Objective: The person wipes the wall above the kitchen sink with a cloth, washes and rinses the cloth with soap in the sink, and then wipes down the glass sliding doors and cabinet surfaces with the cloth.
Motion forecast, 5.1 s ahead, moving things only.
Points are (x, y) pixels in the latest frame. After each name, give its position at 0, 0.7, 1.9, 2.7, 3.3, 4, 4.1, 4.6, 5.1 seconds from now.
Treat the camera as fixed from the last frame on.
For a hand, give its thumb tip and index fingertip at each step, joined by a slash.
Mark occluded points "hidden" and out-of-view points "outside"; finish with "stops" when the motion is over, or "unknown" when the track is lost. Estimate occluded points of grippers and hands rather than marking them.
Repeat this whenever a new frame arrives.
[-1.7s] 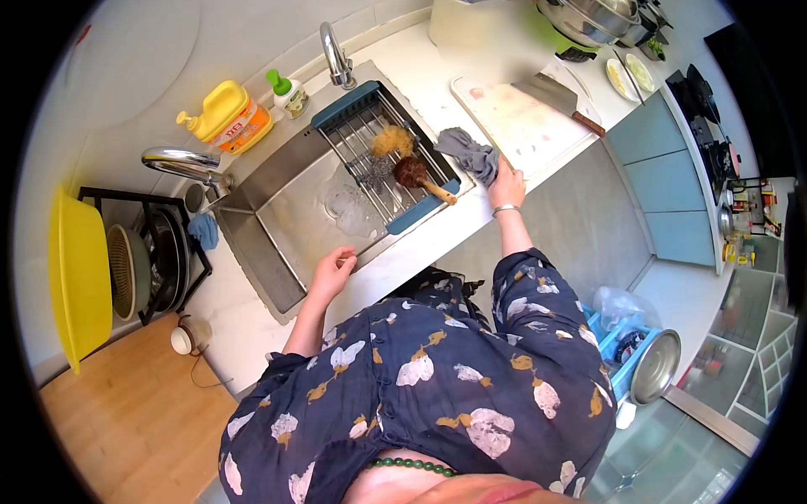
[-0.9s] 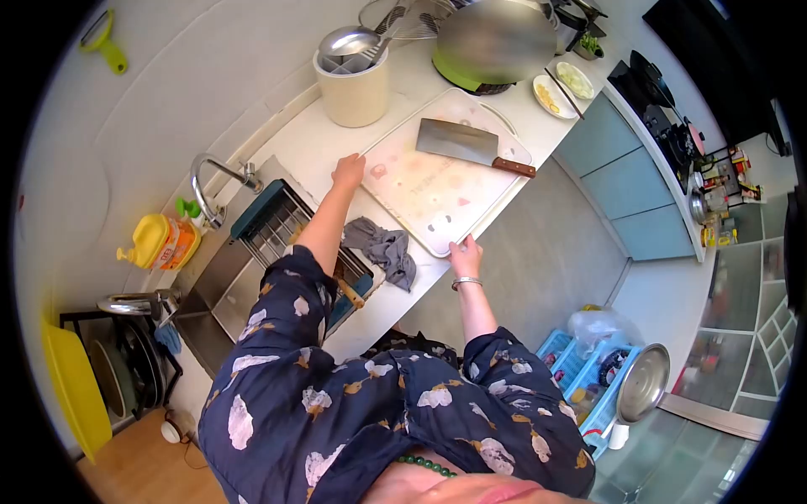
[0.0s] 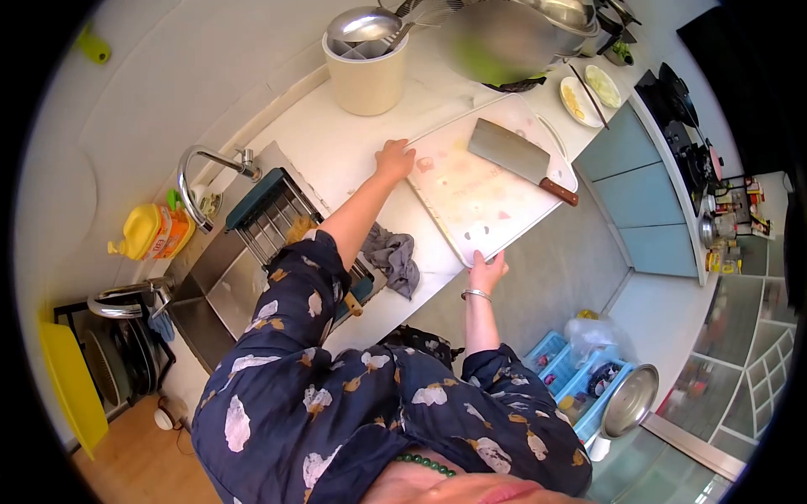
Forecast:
gray cloth: (392, 257) (372, 248) (269, 206) (290, 126) (326, 169) (398, 118) (407, 112) (450, 88) (311, 116)
left hand: (413, 147)/(405, 139) (349, 178)/(350, 167) (249, 320)/(252, 311) (260, 331)/(262, 323) (310, 240)/(309, 231) (352, 163)/(337, 138) (351, 163)/(337, 138) (348, 164)/(333, 140) (323, 190)/(317, 175)
right hand: (475, 249)/(500, 245) (395, 266)/(382, 241) (295, 195)/(288, 186) (287, 125)/(287, 106) (341, 170)/(336, 165) (428, 78)/(432, 64) (424, 69)/(429, 58) (448, 89)/(459, 88) (316, 122)/(311, 113)

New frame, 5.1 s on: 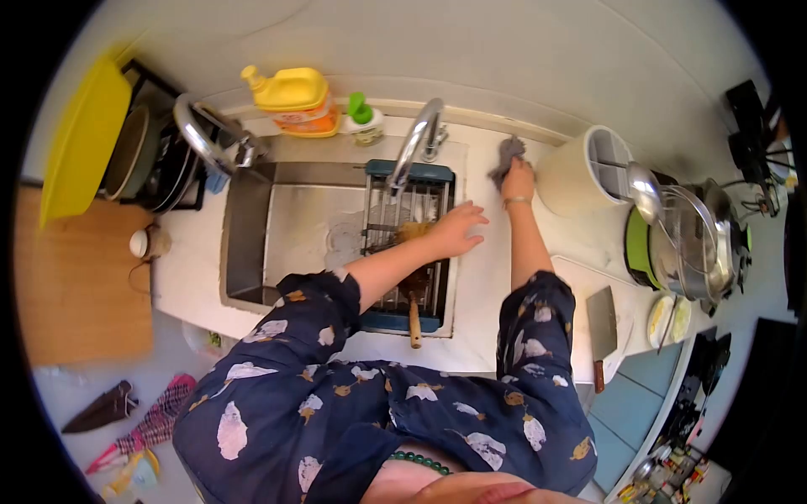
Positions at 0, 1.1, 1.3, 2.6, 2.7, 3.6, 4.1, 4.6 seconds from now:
gray cloth: (508, 156) (406, 195) (361, 214) (311, 162) (280, 141) (263, 166) (335, 120) (333, 160)
yellow dish soap jug: (299, 102) (299, 102) (305, 96) (266, 224) (266, 230) (262, 241) (259, 248) (247, 243)
left hand: (478, 235)/(484, 219) (266, 175)/(247, 149) (265, 98)/(237, 75) (251, 246)/(255, 236) (250, 252)/(255, 243) (249, 261)/(255, 254) (248, 268)/(254, 261) (237, 261)/(242, 254)
right hand: (510, 168)/(512, 156) (412, 202)/(410, 194) (364, 217)/(365, 206) (311, 166)/(314, 148) (291, 148)/(292, 130) (278, 178)/(266, 176) (302, 135)/(309, 120) (297, 141)/(297, 122)

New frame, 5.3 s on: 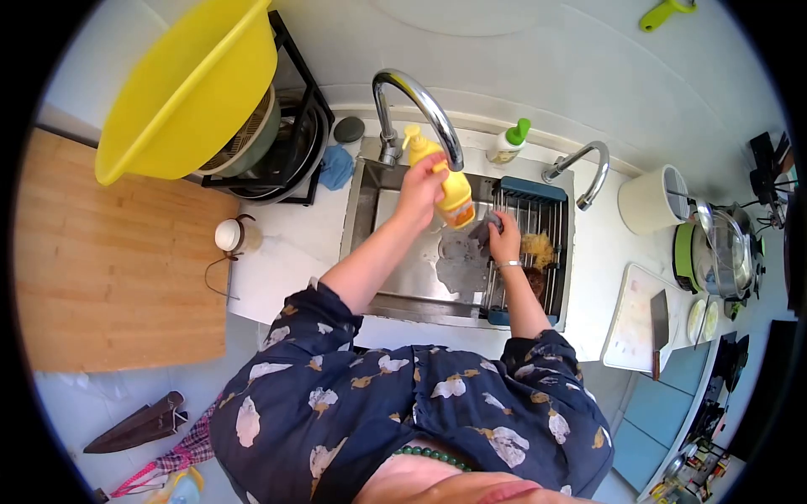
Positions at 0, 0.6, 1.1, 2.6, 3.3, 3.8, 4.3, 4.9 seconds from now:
gray cloth: (487, 227) (491, 239) (522, 190) (469, 259) (499, 116) (518, 142) (526, 138) (461, 226)
yellow dish soap jug: (443, 181) (439, 109) stops
white soap bottle with green pump: (508, 144) (508, 144) (508, 144) (485, 157) (464, 187) (444, 196) (422, 211) (461, 179)
left hand: (446, 170)/(449, 154) (468, 90)/(458, 70) (503, 151)/(492, 127) (490, 168)/(482, 148) (465, 200)/(456, 175) (444, 209)/(436, 184) (423, 226)/(416, 201) (458, 193)/(451, 168)
right hand: (491, 221)/(494, 210) (496, 234)/(500, 222) (530, 183)/(540, 173) (479, 250)/(475, 235) (502, 125)/(502, 109) (530, 136)/(530, 124) (533, 135)/(540, 129) (470, 221)/(467, 213)

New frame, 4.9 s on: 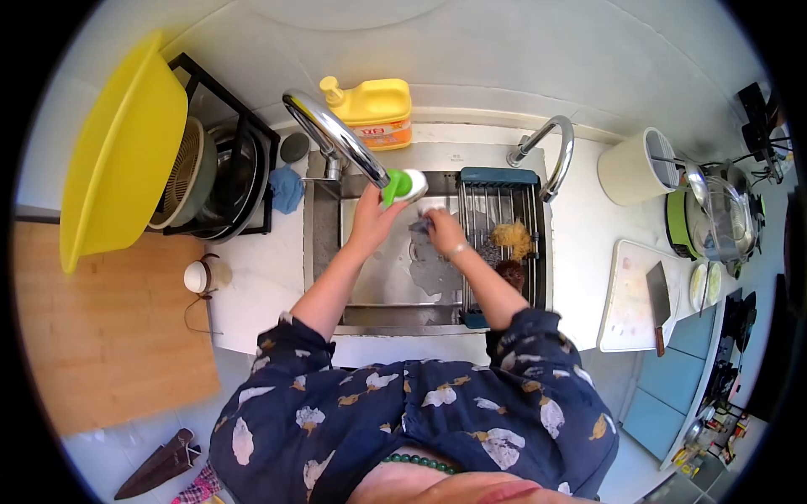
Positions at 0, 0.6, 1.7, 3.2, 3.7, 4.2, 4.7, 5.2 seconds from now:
gray cloth: (422, 229) (448, 262) (438, 234) (331, 56) (405, 57) (239, 54) (345, 108) (439, 60)
yellow dish soap jug: (373, 115) (373, 115) (372, 114) (353, 268) (361, 277) (364, 269) (362, 262) (373, 249)
white soap bottle with green pump: (403, 186) (488, 138) stops
left hand: (404, 201)/(392, 176) (485, 149)/(477, 122) (379, 137)/(372, 118) (361, 291)/(363, 280) (365, 297)/(368, 288) (365, 289)/(368, 278) (366, 280)/(369, 271) (375, 273)/(379, 263)
right hand: (431, 223)/(426, 214) (452, 251)/(452, 241) (446, 224)/(450, 213) (346, 60)/(344, 56) (400, 68)/(396, 49) (241, 64)/(226, 59) (355, 114)/(349, 110) (438, 62)/(436, 54)

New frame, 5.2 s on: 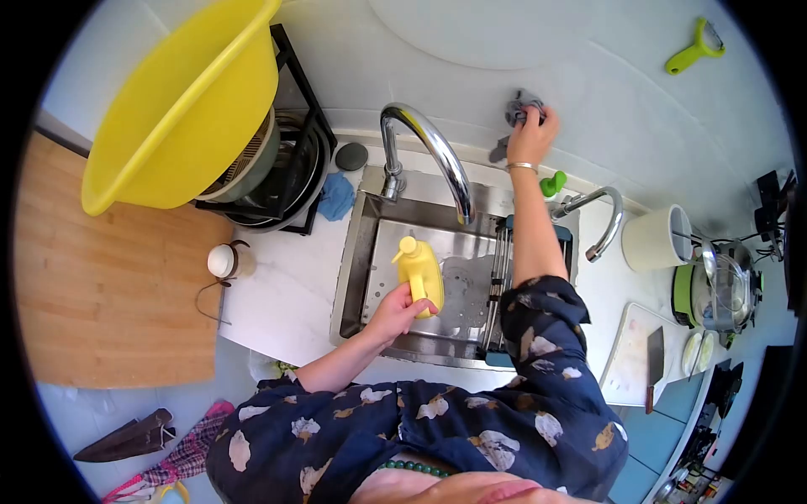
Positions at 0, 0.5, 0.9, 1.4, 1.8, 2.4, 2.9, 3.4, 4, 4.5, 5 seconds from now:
gray cloth: (521, 113) (477, 191) (524, 298) (524, 294) (668, 67) (684, 105) (685, 77) (764, 116) (680, 129) (711, 88) (629, 155)
yellow dish soap jug: (419, 275) (425, 244) (460, 197) (451, 135) (463, 159) stops
left hand: (426, 299)/(429, 290) (441, 257)/(444, 251) (487, 181)/(489, 175) (492, 123)/(483, 120) (498, 164)/(493, 148) (693, 112)/(701, 80) (670, 51)/(687, 50) (658, 66)/(684, 60) (633, 113)/(661, 115) stops
right hand: (520, 114)/(519, 107) (476, 196)/(479, 184) (519, 295)/(525, 280) (519, 307)/(524, 288) (666, 101)/(668, 77) (703, 119)/(715, 103) (653, 58)/(655, 42) unknown

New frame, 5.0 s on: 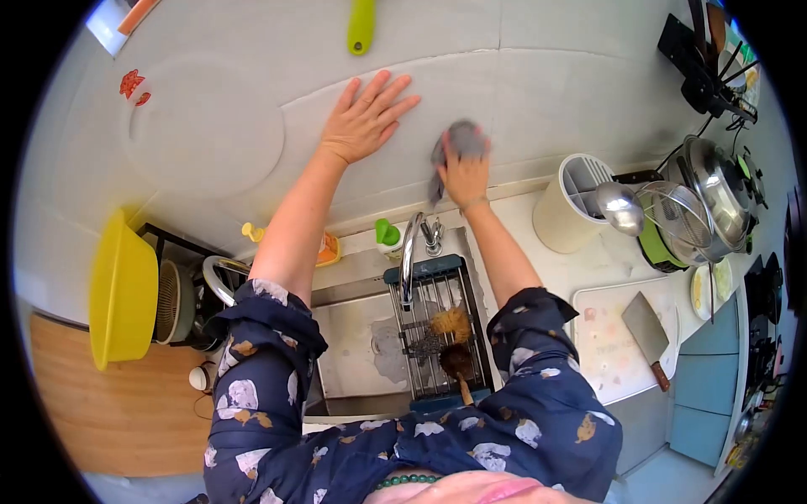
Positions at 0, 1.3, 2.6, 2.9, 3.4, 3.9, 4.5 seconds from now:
gray cloth: (456, 147) (556, 54) (512, 171) (471, 182) (405, 196) (485, 189) (432, 196)
right hand: (446, 150)/(465, 117) outside (505, 160)/(517, 154) (455, 177)/(460, 172) (418, 170)/(413, 168) (487, 191)/(485, 187) (439, 211)/(425, 202)

